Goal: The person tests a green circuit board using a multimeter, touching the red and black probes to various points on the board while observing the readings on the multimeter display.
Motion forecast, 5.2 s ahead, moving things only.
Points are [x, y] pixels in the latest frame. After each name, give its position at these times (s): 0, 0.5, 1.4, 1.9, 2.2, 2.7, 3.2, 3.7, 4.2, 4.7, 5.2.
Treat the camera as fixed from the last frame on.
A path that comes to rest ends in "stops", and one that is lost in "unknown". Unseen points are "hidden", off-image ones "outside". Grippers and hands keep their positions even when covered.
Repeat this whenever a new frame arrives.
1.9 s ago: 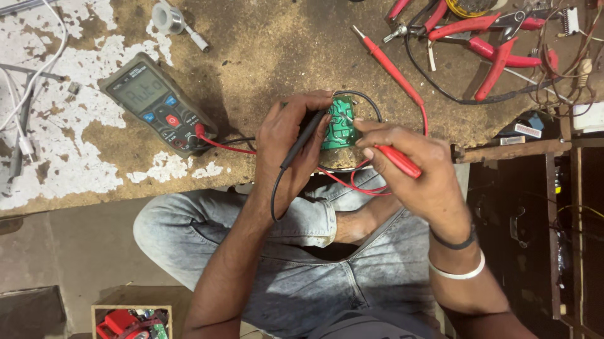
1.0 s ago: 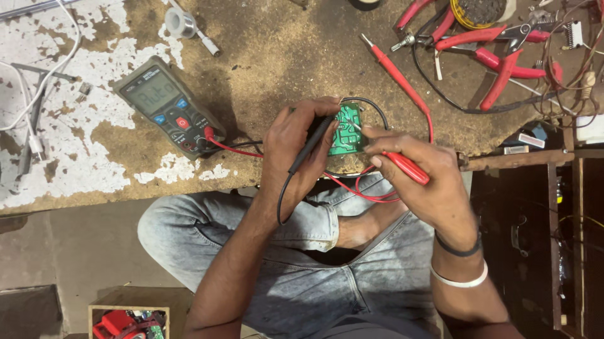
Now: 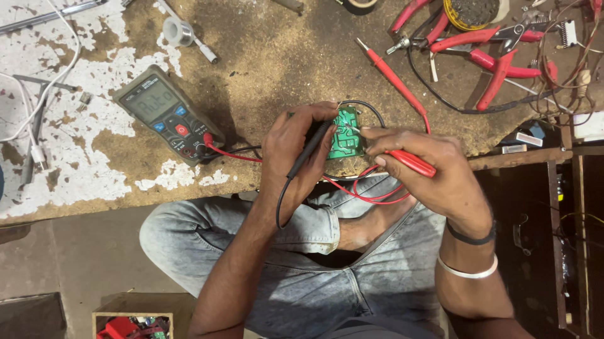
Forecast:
red multimeter probe: [409, 161] [408, 163] [413, 164] [410, 164] [402, 163] [401, 163] [407, 168] [406, 173] [409, 167] [405, 167] [395, 168]

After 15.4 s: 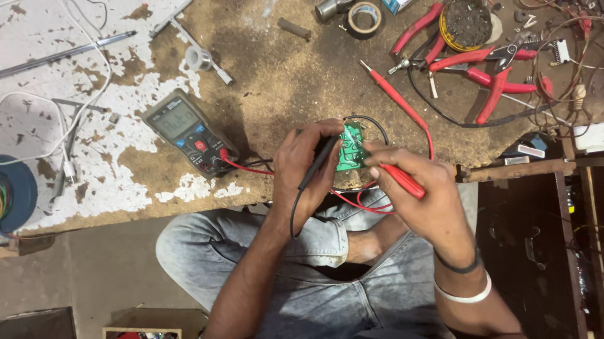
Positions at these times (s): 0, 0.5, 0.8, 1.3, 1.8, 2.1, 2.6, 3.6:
red multimeter probe: [401, 179] [398, 180] [394, 179] [393, 178] [396, 178] [387, 177] [383, 183] [384, 172]

